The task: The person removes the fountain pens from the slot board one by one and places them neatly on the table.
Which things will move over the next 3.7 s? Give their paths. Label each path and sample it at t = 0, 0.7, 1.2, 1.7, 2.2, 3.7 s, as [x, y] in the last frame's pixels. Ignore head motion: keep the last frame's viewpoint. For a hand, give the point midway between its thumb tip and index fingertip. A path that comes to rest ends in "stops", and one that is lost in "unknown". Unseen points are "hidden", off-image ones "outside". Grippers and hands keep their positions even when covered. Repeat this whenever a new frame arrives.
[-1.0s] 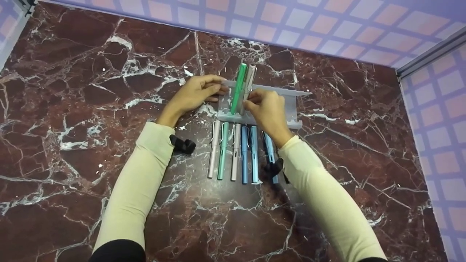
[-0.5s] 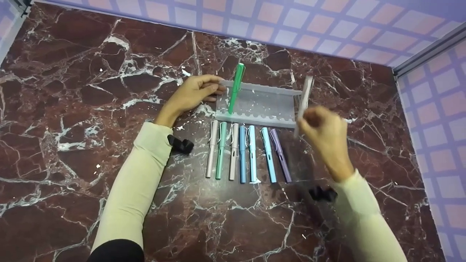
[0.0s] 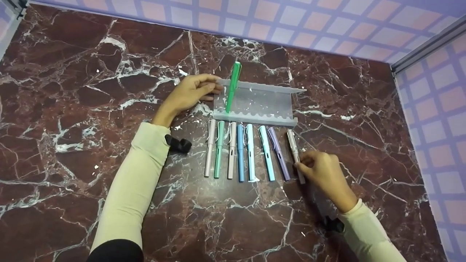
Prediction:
right hand: [294, 159] [287, 142] [245, 102] [226, 97] [227, 94] unknown

